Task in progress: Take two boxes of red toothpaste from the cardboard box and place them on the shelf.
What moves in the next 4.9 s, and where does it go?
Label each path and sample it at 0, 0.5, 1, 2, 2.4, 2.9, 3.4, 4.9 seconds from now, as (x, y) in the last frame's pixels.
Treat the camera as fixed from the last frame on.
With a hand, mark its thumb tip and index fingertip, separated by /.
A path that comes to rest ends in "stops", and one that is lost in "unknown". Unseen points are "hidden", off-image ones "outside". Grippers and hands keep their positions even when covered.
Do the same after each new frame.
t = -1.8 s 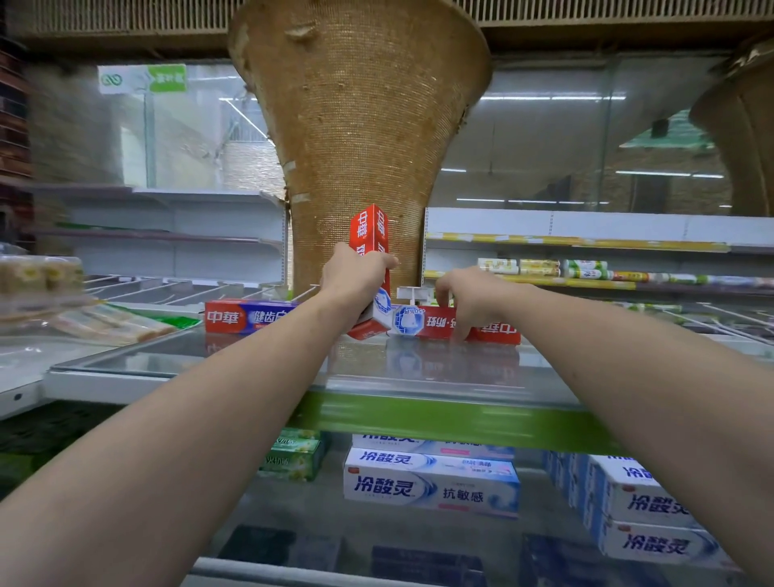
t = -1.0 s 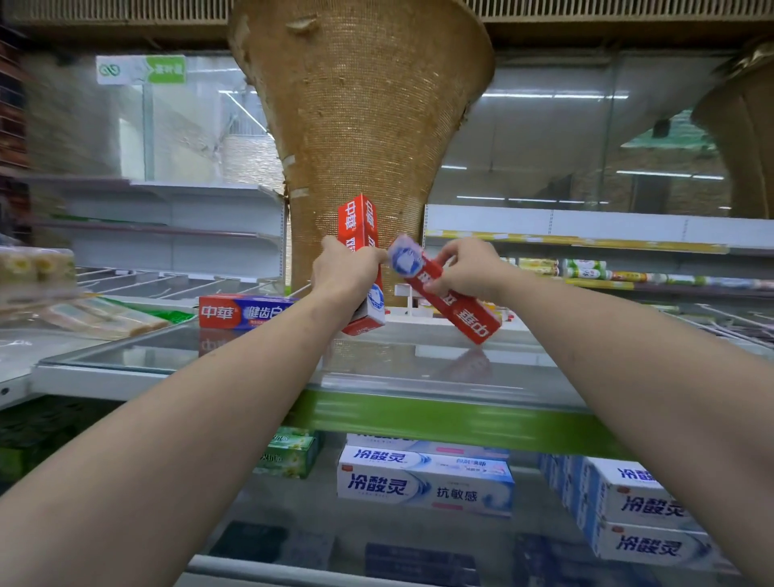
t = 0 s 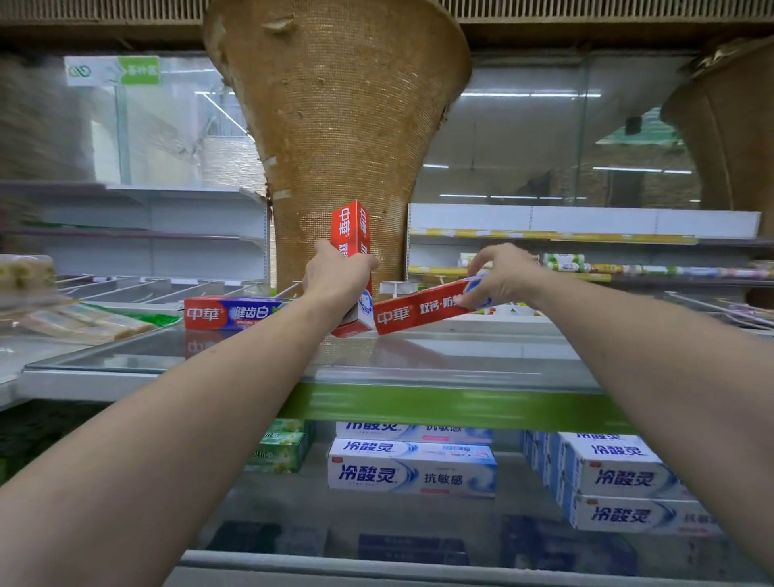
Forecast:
red toothpaste box: (432, 305) (418, 317) (430, 312) (430, 312) hidden hidden hidden hidden
red toothpaste box: (353, 267) (356, 272) (367, 274) (392, 324) (421, 321) (422, 319) (418, 323) hidden
left hand: (376, 255)/(340, 251) (379, 259)/(344, 256) (384, 262)/(360, 262) (388, 325)/(351, 307) (420, 327)/(385, 310) (425, 325)/(385, 311) (344, 272)/(317, 279) outside
right hand: (455, 300)/(471, 275) (432, 323)/(459, 312) (425, 278)/(456, 286) (456, 295)/(469, 293) (490, 282)/(500, 283) (485, 285)/(491, 285) (367, 280)/(380, 279) outside

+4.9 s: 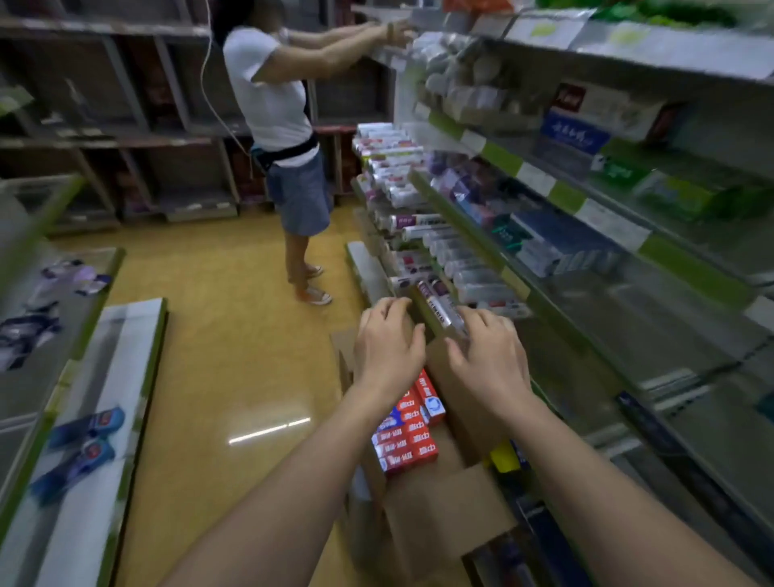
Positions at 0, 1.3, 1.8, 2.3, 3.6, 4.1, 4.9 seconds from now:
red toothpaste box: (427, 392) (427, 392) (419, 397) (423, 401) (430, 346) (441, 265) (679, 6)
red toothpaste box: (409, 456) (409, 456) (409, 456) (406, 460) (397, 354) (399, 250) outside
left hand: (417, 326)/(406, 305) (412, 426)/(395, 412) (416, 454)/(407, 432) (405, 464)/(399, 443) (404, 361)/(386, 356) (403, 262)/(384, 252) (531, 45)/(510, 23)
right hand: (453, 339)/(464, 309) (419, 395)/(427, 386) (413, 400)/(430, 389) (415, 405)/(431, 395) (422, 355)/(437, 350) (426, 280)/(443, 272) (610, 74)/(686, 36)

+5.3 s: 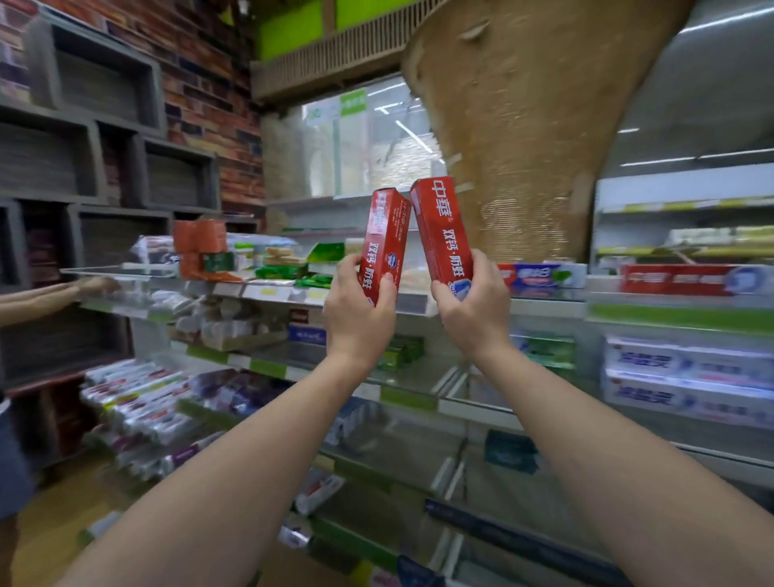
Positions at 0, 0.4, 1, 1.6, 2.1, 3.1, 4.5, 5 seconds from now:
red toothpaste box: (444, 240) (674, 201) outside (703, 274) (694, 277) (709, 279) hidden hidden
red toothpaste box: (383, 246) (557, 215) (667, 195) (615, 189) (631, 193) (595, 272) (714, 282) (713, 280)
left hand: (389, 270)/(366, 257) (570, 239)/(537, 230) (682, 214)/(644, 208) (625, 198)/(596, 192) (641, 197)/(614, 191) (620, 254)/(601, 259) (748, 282)/(732, 274) (747, 281)/(732, 272)
right hand: (432, 276)/(455, 256) (664, 250)/(684, 228) outside (743, 298)/(711, 256) (727, 288)/(698, 260) (709, 261)/(723, 254) outside outside

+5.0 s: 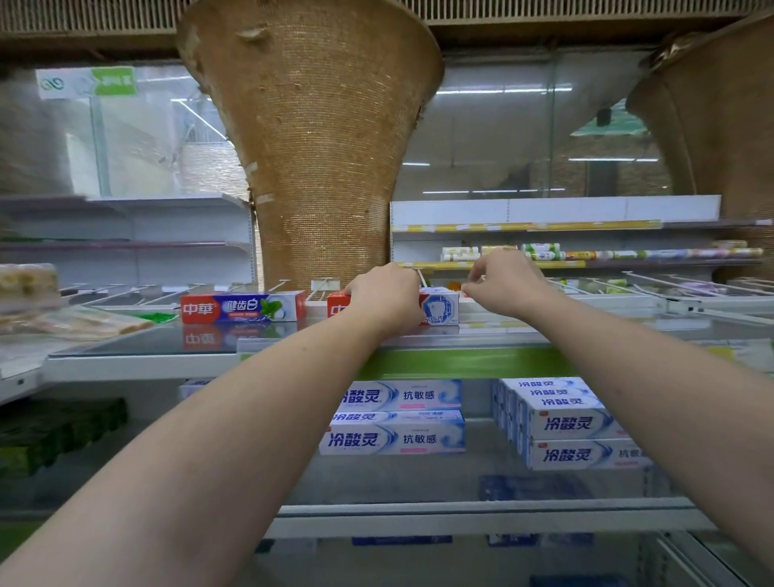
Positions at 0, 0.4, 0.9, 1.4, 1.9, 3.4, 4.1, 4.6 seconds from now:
left hand: (419, 309)/(409, 301) (418, 298)/(407, 288) (273, 278)/(259, 274) outside outside outside outside outside
right hand: (465, 281)/(471, 283) (461, 279)/(467, 281) (356, 270)/(363, 271) (16, 383)/(35, 363) outside outside outside outside

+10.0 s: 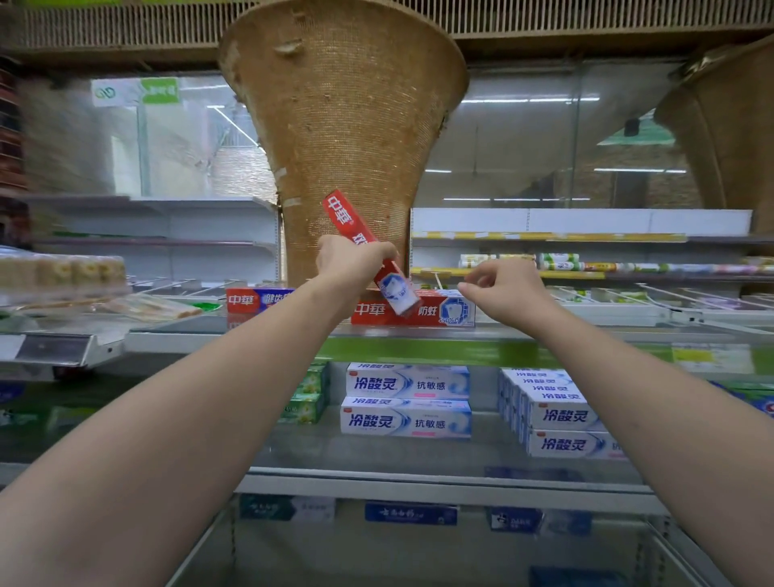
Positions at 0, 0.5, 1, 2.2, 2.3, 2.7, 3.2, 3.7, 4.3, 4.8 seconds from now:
red toothpaste box: (370, 253) (375, 283) (385, 294) (420, 310) (419, 310) (370, 312) (370, 312) hidden hidden hidden
left hand: (401, 250)/(359, 244) (356, 274)/(372, 263) (403, 293)/(400, 271) (443, 307)/(429, 290) (449, 303)/(429, 280) (317, 281)/(302, 266) outside outside outside outside
right hand: (458, 280)/(464, 284) (454, 279)/(459, 283) (466, 285)/(470, 288) (483, 281)/(483, 288) (477, 280)/(476, 285) (357, 282)/(359, 269) (54, 418)/(61, 385) outside outside outside

